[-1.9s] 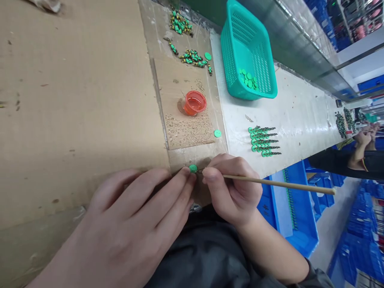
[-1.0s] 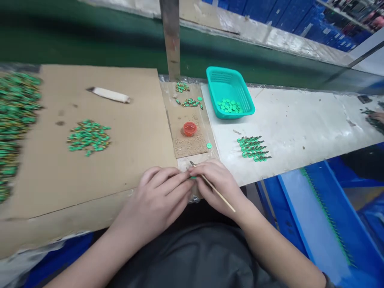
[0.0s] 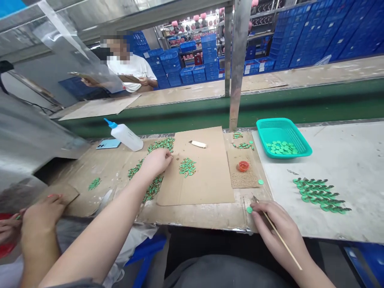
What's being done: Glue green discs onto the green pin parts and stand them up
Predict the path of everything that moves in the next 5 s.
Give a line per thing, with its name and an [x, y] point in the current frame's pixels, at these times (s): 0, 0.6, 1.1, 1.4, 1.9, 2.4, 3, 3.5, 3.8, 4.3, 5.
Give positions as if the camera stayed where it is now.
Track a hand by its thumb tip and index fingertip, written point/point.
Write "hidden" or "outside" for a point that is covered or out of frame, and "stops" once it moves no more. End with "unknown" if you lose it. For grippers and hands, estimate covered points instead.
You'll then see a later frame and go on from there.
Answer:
wooden glue applicator stick: [278, 234] [299, 233] [287, 212] [291, 196] [289, 197] [282, 207] [277, 203] [270, 206] [276, 197] [279, 192] [264, 188]
green and gold pin part: [172, 155] [254, 213] [246, 200] [253, 202] [254, 202] [256, 204] stops
left hand: [179, 153]/[172, 156] [248, 215]/[252, 214] [243, 199]/[243, 202] [248, 199]/[252, 203] [249, 201]/[252, 204] [252, 205]/[254, 207] [255, 205]/[255, 208] [253, 206]/[255, 209] [255, 206]/[255, 209] [257, 207]/[254, 209] [255, 206]/[251, 208]
right hand: [257, 212]/[254, 213] [253, 214]/[254, 221] [286, 205]/[274, 193] [282, 198]/[286, 191] [279, 200]/[277, 202] [279, 207]/[275, 213] [265, 203]/[259, 206] [259, 208]/[257, 210] [265, 200]/[259, 202] [263, 201]/[264, 212] [255, 202]/[255, 210]

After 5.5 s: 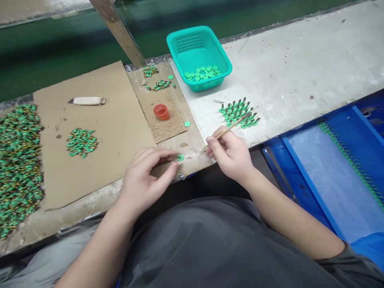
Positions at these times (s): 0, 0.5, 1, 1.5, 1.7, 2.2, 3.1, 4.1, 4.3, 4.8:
wooden glue applicator stick: [230, 128] [222, 138] [221, 138] [219, 135] [211, 138] [206, 143] [201, 143] [302, 161] [303, 158] [294, 147]
green disc: [181, 158] [178, 173] [187, 162] [188, 153] [190, 154] hidden hidden [241, 124] [241, 121] hidden
green and gold pin part: [179, 158] [174, 164] [183, 155] [187, 152] [189, 153] hidden hidden [241, 120] [241, 118] hidden
left hand: [177, 161]/[177, 159] [170, 155]/[172, 168] [176, 149]/[180, 160] [183, 156]/[188, 150] [183, 155]/[188, 154] [184, 155]/[187, 157] [183, 154]/[185, 157] [241, 120]/[237, 124] [237, 119]/[231, 120] [185, 123]/[185, 125]
right hand: [204, 138]/[210, 147] [204, 142]/[208, 152] [203, 142]/[207, 153] [199, 146]/[204, 154] [192, 147]/[198, 157] [186, 151]/[192, 159] [183, 150]/[192, 160] [282, 156]/[275, 166] [287, 157]/[280, 168] [287, 157]/[265, 154]

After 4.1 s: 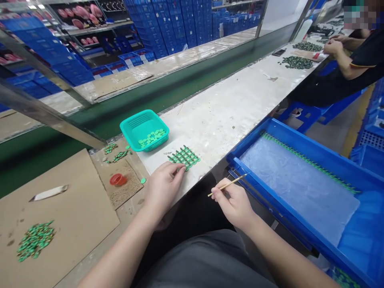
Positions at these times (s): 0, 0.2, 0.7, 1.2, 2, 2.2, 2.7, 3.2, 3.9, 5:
wooden glue applicator stick: [228, 185] [228, 183] [214, 179] [148, 225] [102, 166] [96, 164] [102, 171] [94, 191] [101, 226] [98, 185]
green disc: [143, 181] [143, 181] [143, 181] [126, 217] [126, 220] [131, 220] [132, 220] [132, 217] [134, 215] [131, 216]
left hand: [182, 167]/[185, 169] [178, 168]/[179, 167] [142, 184]/[145, 184] [117, 221]/[124, 219] [114, 243]/[129, 228] [116, 246]/[132, 233] [121, 245]/[131, 231] [120, 244]/[133, 231] [122, 245]/[133, 235] [122, 243]/[130, 225]
right hand: [211, 187]/[213, 197] [215, 187]/[216, 197] [208, 189]/[199, 191] [151, 221]/[128, 219] [90, 174]/[103, 176] [83, 175]/[100, 178] [88, 183]/[105, 187] [88, 202]/[97, 205] [99, 227]/[108, 231] unknown

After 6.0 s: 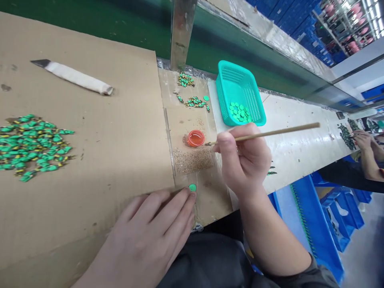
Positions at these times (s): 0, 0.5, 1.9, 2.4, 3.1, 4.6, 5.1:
wooden glue applicator stick: [262, 134] [233, 155] [266, 191] [254, 221] [258, 233] [241, 222] [239, 227]
green disc: [193, 188] [192, 187] [193, 186] [191, 190] [197, 198] [189, 195] [189, 195]
green and gold pin part: hidden hidden hidden hidden hidden [136, 275] [219, 268]
left hand: [180, 218]/[190, 208] [180, 217]/[191, 208] [190, 216]/[197, 199] [190, 213]/[199, 206] [186, 231]/[198, 223] [120, 281]/[137, 216] [211, 279]/[251, 244]
right hand: [219, 137]/[218, 151] [209, 156]/[210, 168] [236, 188]/[228, 194] [234, 209]/[228, 214] [231, 209]/[221, 207] [230, 262]/[210, 227] [217, 268]/[219, 257]

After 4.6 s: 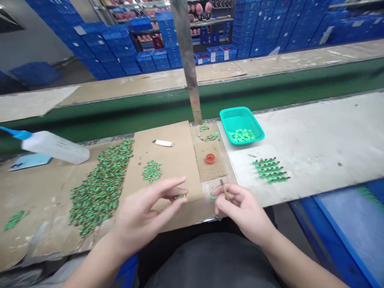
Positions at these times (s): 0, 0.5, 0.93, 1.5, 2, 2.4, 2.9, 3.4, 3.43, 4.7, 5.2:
wooden glue applicator stick: [225, 192] [227, 197] [235, 217] [239, 183] [240, 182] [240, 184] [240, 187] [234, 188] [234, 188] [233, 190] [226, 198]
green and gold pin part: [181, 196] [210, 206] [219, 218] [215, 191] [217, 191] [217, 193] [219, 194] hidden hidden hidden hidden
left hand: [178, 196]/[180, 179] [207, 211]/[216, 190] [219, 219]/[218, 219] [211, 191]/[215, 193] [212, 192]/[217, 193] [214, 194]/[217, 194] [218, 196]/[219, 196] [218, 196]/[218, 197] [218, 196]/[218, 197] [216, 196]/[217, 198] [214, 196]/[217, 197]
right hand: [212, 200]/[212, 197] [210, 206]/[217, 212] [219, 214]/[223, 227] [230, 186]/[228, 191] [226, 189]/[225, 194] [226, 190]/[223, 193] [223, 194]/[220, 200] [219, 193]/[216, 200] [219, 194]/[216, 200] [219, 193]/[221, 203] [218, 195]/[220, 205]

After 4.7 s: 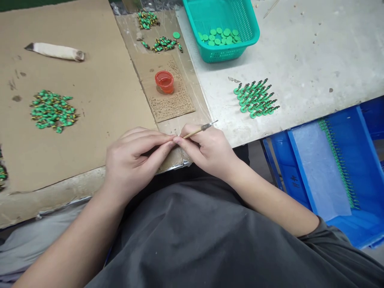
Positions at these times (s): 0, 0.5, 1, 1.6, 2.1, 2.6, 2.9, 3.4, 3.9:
wooden glue applicator stick: [198, 131] [188, 143] [216, 115] [198, 122] [191, 121] [223, 113] [218, 118] stops
green disc: hidden hidden [178, 141] [178, 143] [178, 141] [178, 140] [178, 146] [182, 140] [185, 137]
green and gold pin part: hidden hidden [175, 140] [175, 141] [176, 140] [176, 138] [173, 138] [177, 134] [183, 135]
left hand: [174, 142]/[176, 144] [170, 143]/[175, 143] [176, 143]/[174, 138] [175, 142]/[175, 142] [175, 142]/[174, 144] [172, 140]/[178, 139] [166, 133]/[170, 142] [171, 127]/[174, 137] [181, 141]/[184, 135]
right hand: [176, 136]/[181, 150] [173, 139]/[179, 153] [186, 128]/[192, 138] [177, 135]/[177, 145] [171, 134]/[175, 145] [192, 125]/[199, 134] [192, 127]/[198, 136] [194, 127]/[198, 135] [194, 131]/[195, 138]

